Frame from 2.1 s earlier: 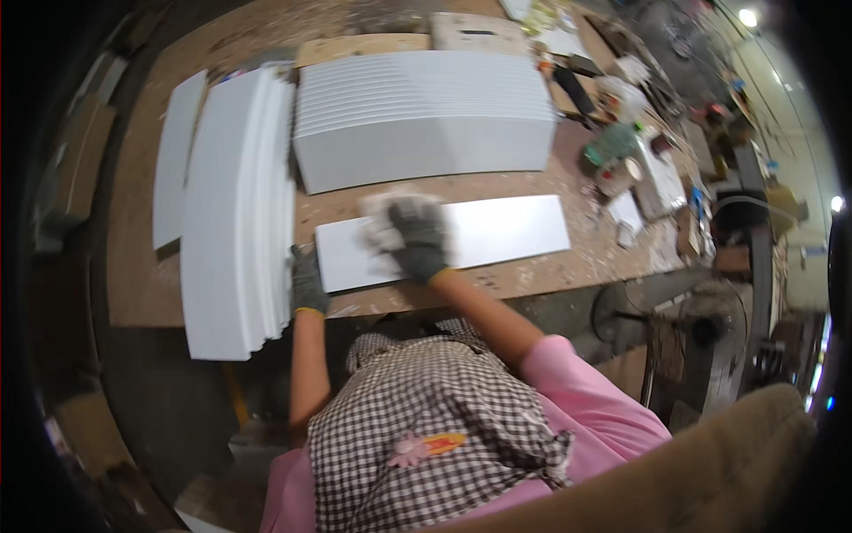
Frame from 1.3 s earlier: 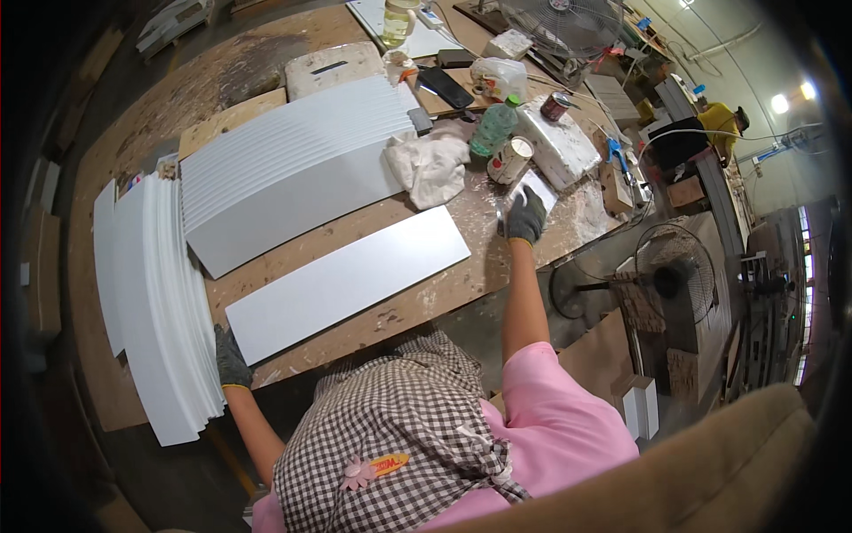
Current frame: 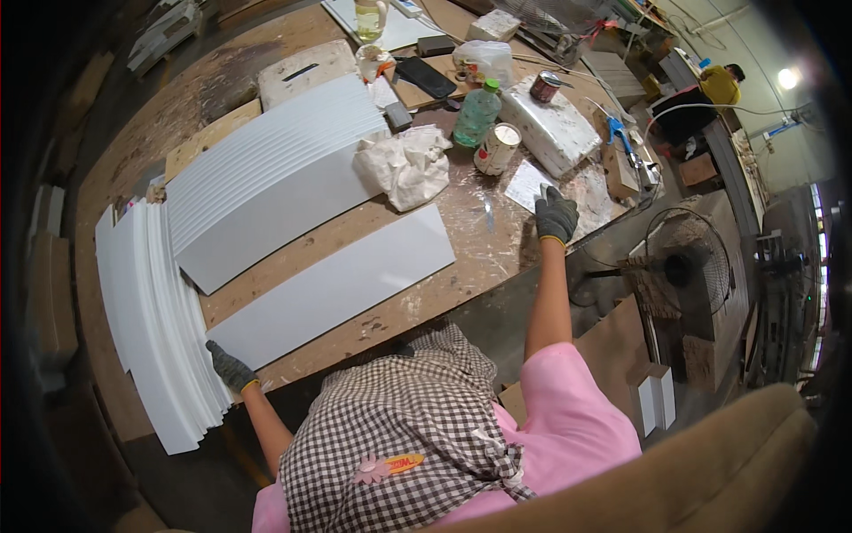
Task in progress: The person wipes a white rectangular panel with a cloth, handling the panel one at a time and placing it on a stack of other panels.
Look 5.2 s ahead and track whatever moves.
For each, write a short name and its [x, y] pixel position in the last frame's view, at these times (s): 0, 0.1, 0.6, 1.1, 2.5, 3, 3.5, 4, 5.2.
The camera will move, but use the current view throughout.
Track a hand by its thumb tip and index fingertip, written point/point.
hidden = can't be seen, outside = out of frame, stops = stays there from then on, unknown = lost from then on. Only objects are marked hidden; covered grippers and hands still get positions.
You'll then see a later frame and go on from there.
white cloth rag: [405, 165] [405, 165] [405, 165] [405, 165] [405, 165] [405, 165] [404, 163] [350, 267] [275, 245]
white rectangular panel: [335, 286] [336, 288] [336, 287] [335, 288] [298, 303] [338, 281] [337, 280] [333, 284] [301, 307]
small gray sanding pad: [545, 193] [517, 194] [448, 210] [442, 209] [190, 326] [455, 209] [534, 220] stops
left hand: [211, 343]/[216, 339] [211, 345]/[217, 341] [212, 343]/[221, 341] [215, 344]/[221, 345] [251, 335]/[229, 328] [229, 333]/[229, 327] [220, 334]/[222, 330] [225, 334]/[225, 329] [256, 358]/[247, 338]
right hand: [540, 203]/[551, 193] [519, 202]/[524, 189] [459, 222]/[457, 202] [458, 219]/[457, 198] [217, 305]/[210, 302] [451, 219]/[469, 198] [427, 168]/[443, 145] [357, 297]/[346, 271] [296, 255]/[295, 244]

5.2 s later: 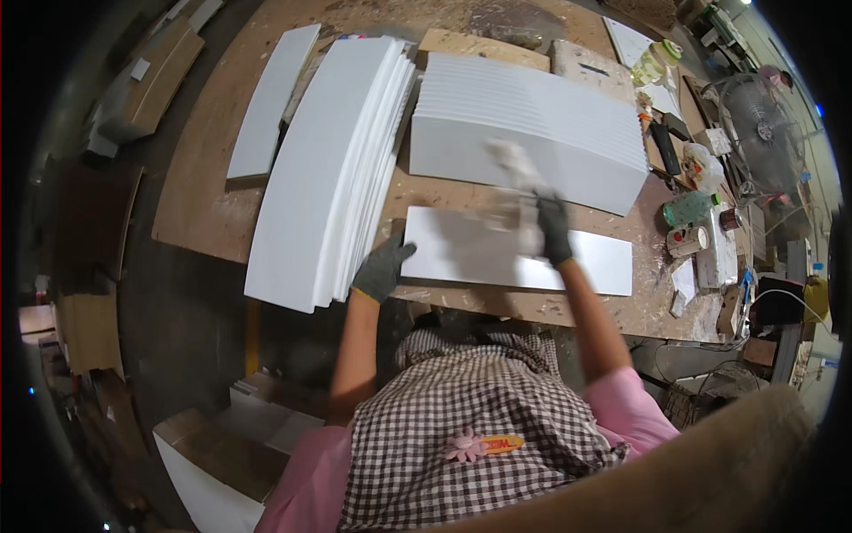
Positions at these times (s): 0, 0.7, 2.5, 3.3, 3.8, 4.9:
white cloth rag: [519, 187] [439, 230] [608, 216] [615, 203] [612, 199] [426, 246]
white rectangular panel: [513, 252] [536, 258] [316, 160] stops
white rectangular panel: [532, 159] [532, 159] [532, 159] [532, 159] [519, 162] [521, 251]
left hand: [407, 264]/[411, 240] [403, 235]/[408, 222] [258, 312]/[261, 305] [355, 245]/[331, 196] [416, 144]/[387, 125] [372, 212]/[399, 220]
right hand: [524, 207]/[522, 197] [441, 269]/[440, 240] [603, 231]/[608, 222] [624, 197]/[618, 197] [616, 197]/[610, 197] [440, 279]/[427, 250]

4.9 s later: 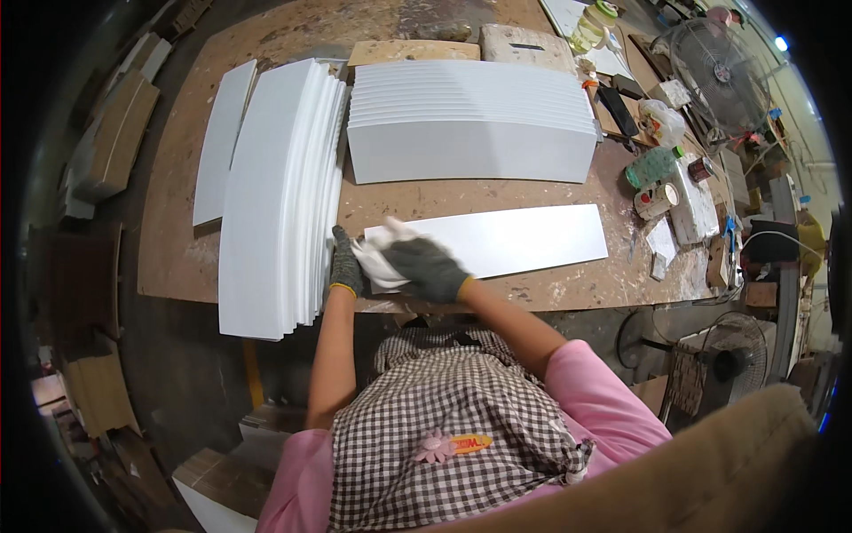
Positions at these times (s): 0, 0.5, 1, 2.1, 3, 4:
white cloth rag: [386, 253] [381, 241] [408, 240] [645, 236] [530, 222] [588, 178]
left hand: [334, 227]/[363, 230] [341, 223]/[371, 231] [370, 236]/[370, 235] [361, 251]/[360, 228] [346, 236]/[380, 239] [340, 240]/[351, 236]
right hand: [405, 283]/[387, 256] [390, 282]/[381, 239] [430, 279]/[425, 244] [643, 243]/[652, 243] [499, 242]/[530, 224] [648, 254]/[658, 251]

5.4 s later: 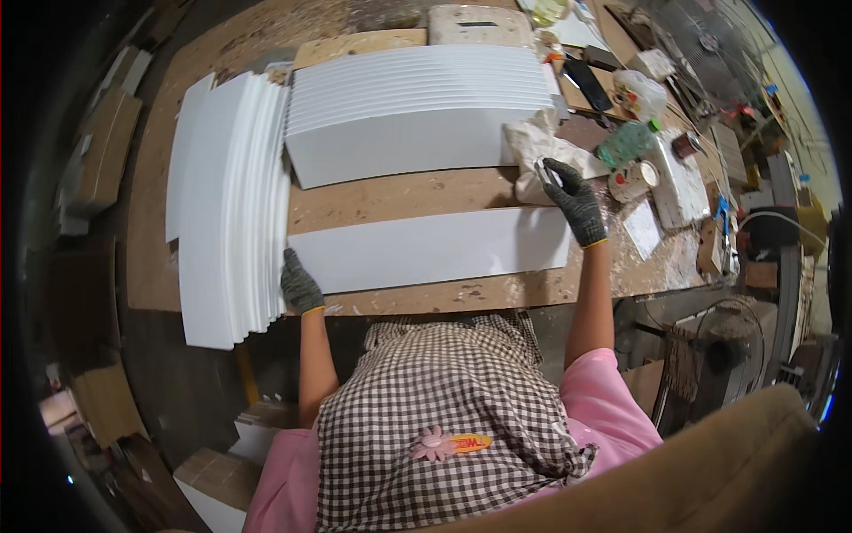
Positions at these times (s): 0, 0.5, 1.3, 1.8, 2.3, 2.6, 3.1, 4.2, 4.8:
white cloth rag: [539, 153] [539, 153] [539, 153] [539, 153] [539, 153] [539, 153] [539, 153] [513, 219] [329, 185]
white rectangular panel: [429, 248] [433, 246] [438, 242] [440, 242] [436, 234] [447, 231] [436, 241] [428, 247] [449, 247]
small gray sanding pad: [543, 173] [424, 206] [419, 197] [272, 223] [271, 221] [278, 203] [604, 209] [639, 260] [639, 260]
left hand: [293, 261]/[287, 253] [302, 264]/[294, 248] [298, 252]/[301, 252] [318, 259]/[300, 250] [321, 258]/[304, 248] [329, 255]/[309, 245] [301, 244]/[302, 248] [310, 270]/[312, 251] [322, 263]/[327, 252]
right hand: [542, 185]/[541, 163] [454, 212]/[431, 198] [452, 206]/[429, 189] [314, 214]/[300, 210] [308, 217]/[299, 213] [315, 205]/[306, 198] [595, 215]/[613, 206] [525, 227]/[540, 200] [346, 186]/[344, 181]

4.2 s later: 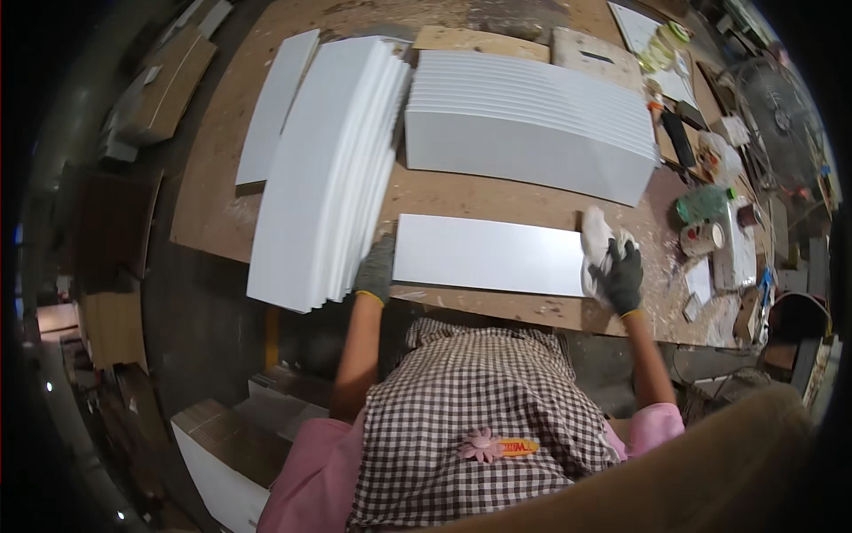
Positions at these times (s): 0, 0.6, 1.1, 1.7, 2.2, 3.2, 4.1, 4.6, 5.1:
white cloth rag: [602, 249] [449, 173] [513, 242] [692, 219] [582, 226] [624, 222] [631, 226] [656, 236] [454, 249]
white rectangular panel: [502, 256] [526, 261] [527, 253] [525, 248] [284, 173] [304, 164] stops
white rectangular panel: [532, 152] [532, 152] [532, 152] [532, 152] [532, 152] [532, 152] [521, 212] [539, 258] [531, 263]
left hand: [385, 251]/[390, 233] [406, 247]/[410, 238] [400, 230]/[406, 220] [369, 301]/[368, 262] [243, 310]/[222, 288] [272, 286]/[285, 281] [417, 195]/[402, 191] [412, 224]/[426, 218] [378, 218]/[416, 225]
right hand: [605, 259]/[623, 237] [458, 178]/[453, 173] [546, 265]/[537, 246] [695, 243]/[701, 233] [575, 232]/[583, 220] [618, 235]/[636, 216] [636, 233]/[638, 228] [627, 246]/[654, 240] [487, 282]/[485, 251]

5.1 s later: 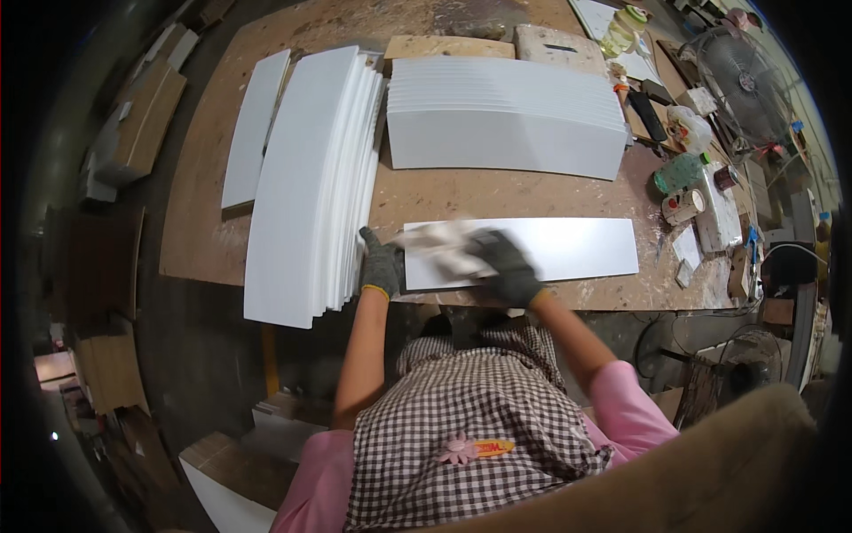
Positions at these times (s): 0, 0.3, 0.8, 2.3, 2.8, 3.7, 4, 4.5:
white cloth rag: [446, 248] [551, 204] [641, 220] [609, 221] [425, 259] [603, 151] stops
small gray sanding pad: [684, 273] [684, 273] [684, 273] [684, 273] [684, 273] [682, 264] [698, 263] [689, 246]
left hand: [368, 225]/[406, 229] [391, 233]/[388, 226] [396, 231]/[390, 228] [395, 251]/[402, 232] [368, 223]/[409, 227] [381, 222]/[387, 230] [377, 226]/[375, 225] [371, 236]/[366, 227]
right hand: [483, 274]/[477, 243] [541, 238]/[546, 220] [628, 243]/[644, 232] [599, 245]/[625, 230] [451, 293]/[442, 260] [675, 266]/[683, 263] [692, 264]/[695, 263] [681, 250]/[684, 244]

